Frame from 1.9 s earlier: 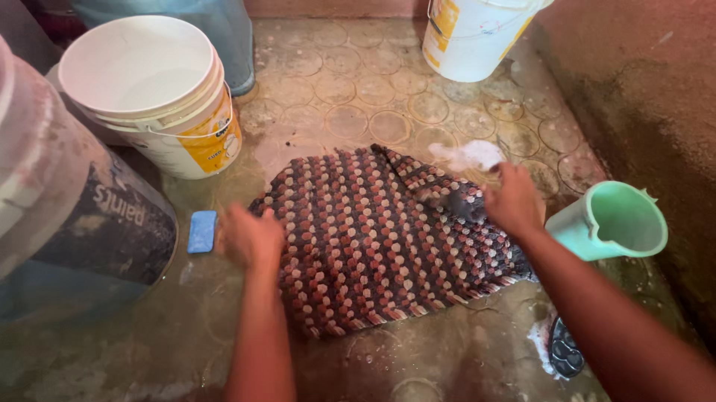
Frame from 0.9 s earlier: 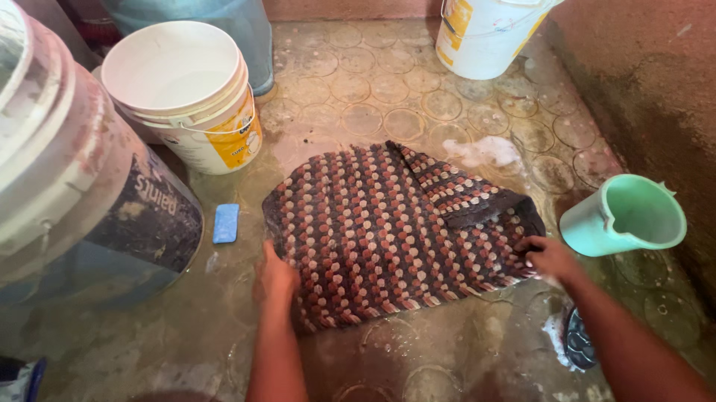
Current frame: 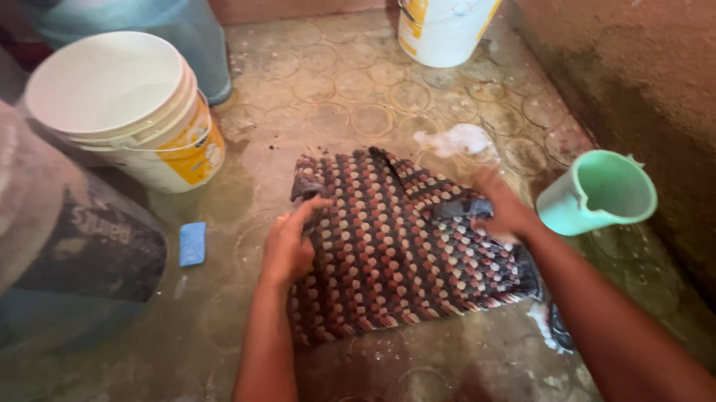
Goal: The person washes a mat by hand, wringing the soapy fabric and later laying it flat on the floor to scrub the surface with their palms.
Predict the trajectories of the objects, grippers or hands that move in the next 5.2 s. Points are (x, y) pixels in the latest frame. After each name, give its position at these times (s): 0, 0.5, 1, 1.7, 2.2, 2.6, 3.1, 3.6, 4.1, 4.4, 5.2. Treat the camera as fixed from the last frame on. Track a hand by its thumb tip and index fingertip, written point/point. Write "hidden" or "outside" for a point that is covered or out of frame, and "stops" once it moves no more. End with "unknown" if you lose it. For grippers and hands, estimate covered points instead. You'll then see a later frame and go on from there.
woven red, beige and dark striped mat: (401, 248) (400, 255) (384, 251) (373, 238) (385, 235) (391, 228) stops
left hand: (297, 243)/(315, 202) (309, 242)/(310, 187) (265, 238)/(267, 199) (308, 249)/(276, 233) (319, 251)/(279, 233) (334, 309)/(284, 245) (333, 327)/(293, 248) (330, 325)/(297, 243) stops
right hand: (474, 216)/(479, 172) (571, 195)/(613, 174) (457, 257)/(454, 252) (450, 230)/(437, 211) (406, 210)/(420, 196) (376, 246)/(396, 217) (366, 226)/(382, 198) (344, 241)/(363, 213) (341, 185)/(359, 160) (317, 262)/(330, 229) (311, 249)/(321, 216)

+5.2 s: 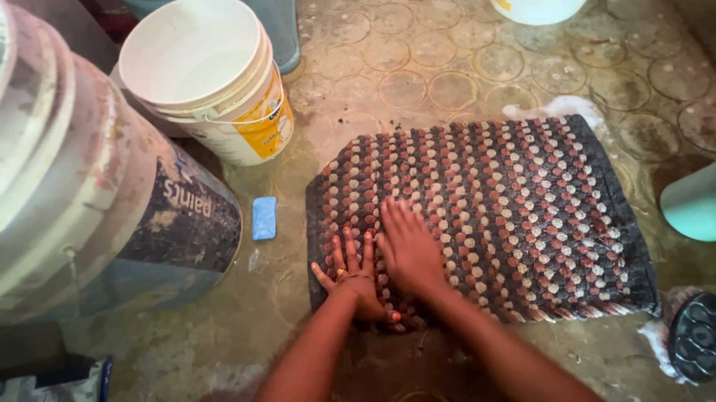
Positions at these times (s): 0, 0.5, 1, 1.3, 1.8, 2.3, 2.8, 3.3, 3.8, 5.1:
right hand: (379, 240)/(389, 204) (378, 162)/(388, 134) (391, 267)/(403, 229) (419, 168)/(441, 140) (396, 265)/(417, 225) (504, 151)/(536, 132) (433, 225)/(475, 201) (515, 185)/(552, 173) (458, 220)/(460, 213) (501, 255)/(524, 220)

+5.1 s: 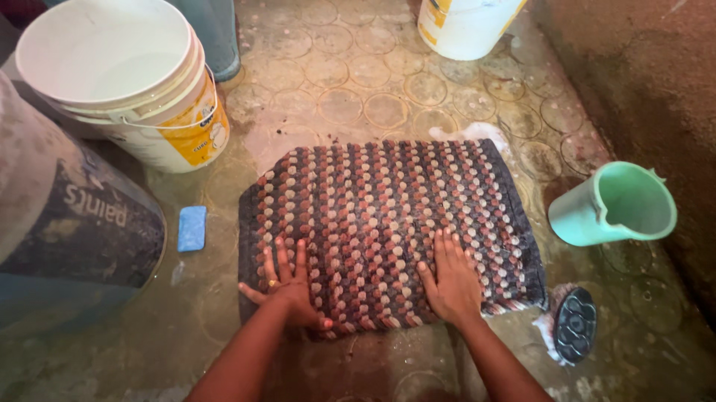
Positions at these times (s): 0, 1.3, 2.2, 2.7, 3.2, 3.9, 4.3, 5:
left hand: (333, 332)/(297, 239) (361, 239)/(340, 207) (369, 251)/(340, 211) (367, 253)/(339, 212) (369, 254)/(343, 211) (371, 255)/(342, 214) (374, 252)/(344, 212) (331, 252)/(321, 212)
right hand: (422, 260)/(443, 229) (421, 201)/(443, 174) (437, 193)/(460, 170) (457, 240)/(469, 204) (452, 188)/(467, 161) (449, 265)/(462, 229) (423, 162)/(443, 134) (413, 238)/(428, 205)

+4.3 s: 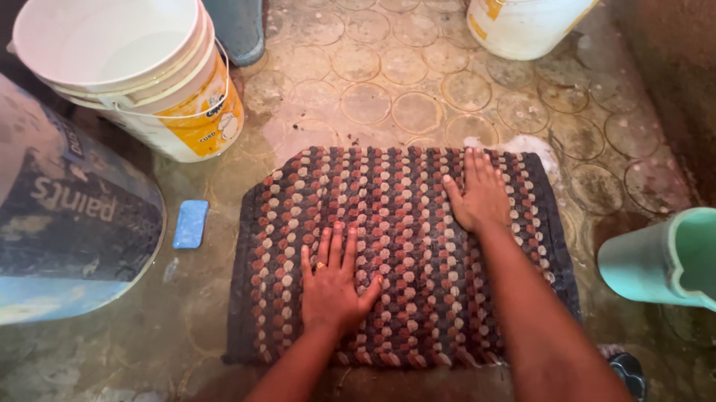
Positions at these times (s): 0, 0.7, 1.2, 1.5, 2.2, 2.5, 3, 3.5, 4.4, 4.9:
left hand: (376, 276)/(349, 227) (328, 271)/(323, 225) (320, 258)/(328, 225) (316, 261)/(326, 223) (319, 260)/(329, 224) (320, 262)/(328, 224) (320, 261)/(328, 223) (320, 262)/(327, 223) (319, 262)/(323, 222) (279, 182)/(246, 177)
right hand: (447, 179)/(473, 149) (423, 265)/(445, 229) (420, 173)/(443, 145) (398, 291)/(418, 249) (390, 173)/(412, 147) (359, 300)/(383, 253) (357, 162)/(382, 132) (332, 297)/(351, 250) (370, 271)/(392, 233) (368, 275)/(392, 238)

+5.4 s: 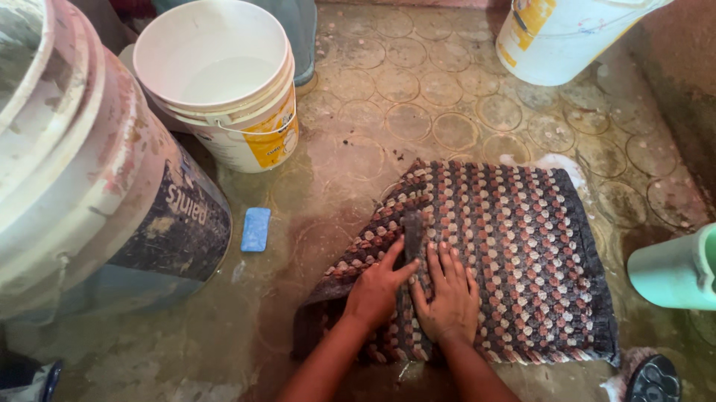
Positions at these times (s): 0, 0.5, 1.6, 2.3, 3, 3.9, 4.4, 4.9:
woven red, beige and dark striped mat: (470, 266) (456, 258) (446, 264) stops
left hand: (390, 288)/(418, 268) (316, 203)/(327, 170) (412, 185)/(388, 153) (401, 268)/(374, 230) (364, 261)/(355, 226) (356, 198)/(344, 168) (352, 312)/(339, 272) (347, 172)/(332, 145)

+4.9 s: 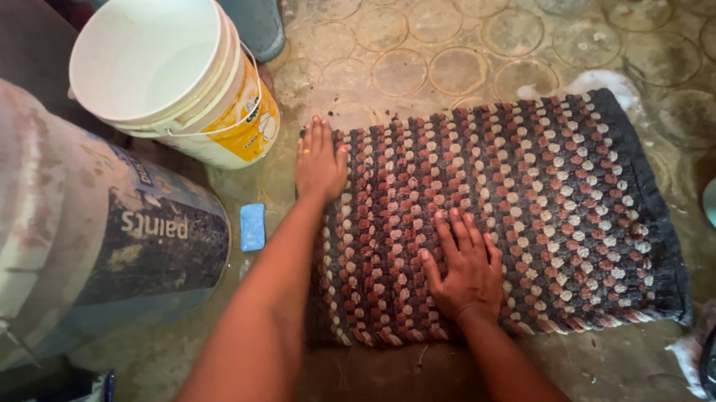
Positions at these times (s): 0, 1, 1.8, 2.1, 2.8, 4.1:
left hand: (342, 146)/(320, 119) (351, 284)/(320, 248) (351, 283)/(321, 248) (350, 282)/(321, 247) (352, 279)/(338, 263) (373, 251)/(363, 234)

